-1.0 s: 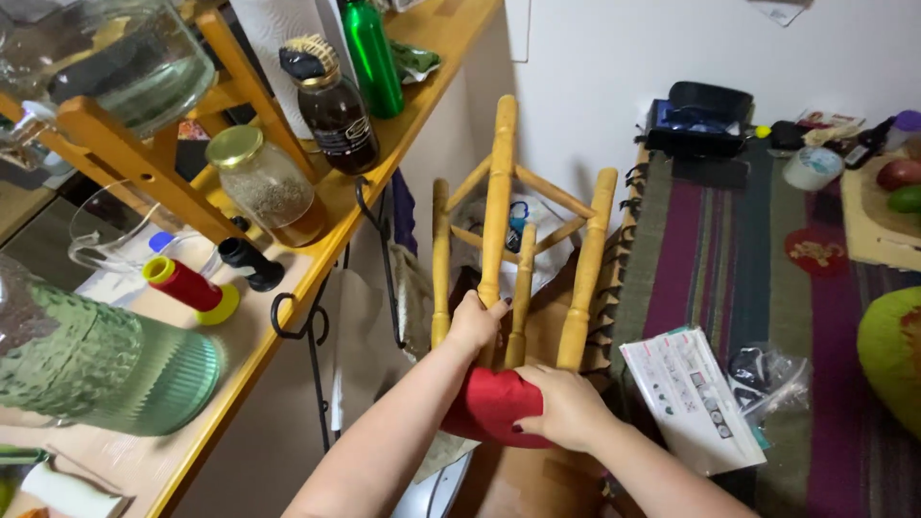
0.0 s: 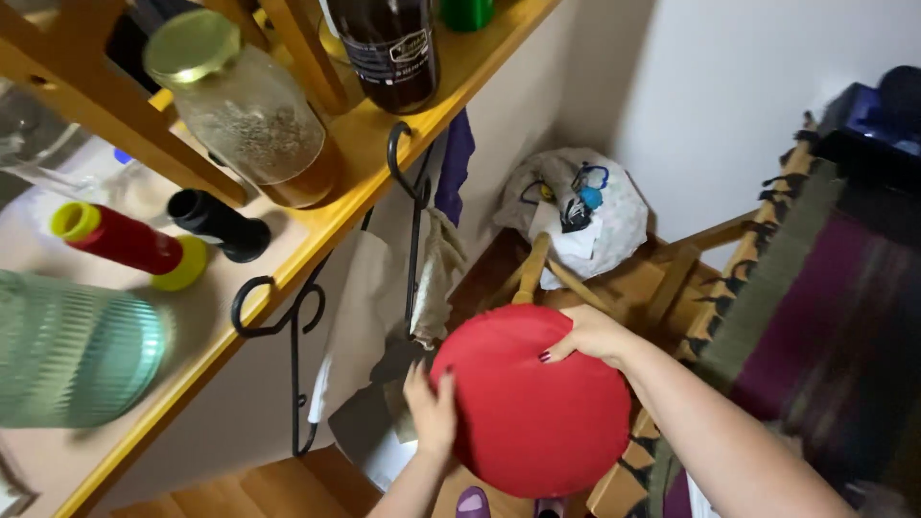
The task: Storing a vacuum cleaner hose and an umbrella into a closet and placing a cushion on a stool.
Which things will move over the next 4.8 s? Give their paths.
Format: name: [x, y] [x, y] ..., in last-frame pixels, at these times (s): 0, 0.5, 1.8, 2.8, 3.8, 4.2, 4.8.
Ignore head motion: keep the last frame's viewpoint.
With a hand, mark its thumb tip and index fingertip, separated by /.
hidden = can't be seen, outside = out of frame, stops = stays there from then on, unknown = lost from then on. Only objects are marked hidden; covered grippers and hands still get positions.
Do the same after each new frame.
wooden stool with red cushioned seat: [532, 399] [532, 381] [563, 334] [554, 327] [554, 327] [554, 327] hidden
left hand: [456, 369]/[430, 350] [474, 389]/[466, 382] [504, 326]/[485, 333] [532, 332]/[529, 298] outside unknown
right hand: [548, 359]/[534, 334] [543, 336]/[525, 320] [563, 292]/[567, 278] [551, 323]/[580, 281] outside unknown

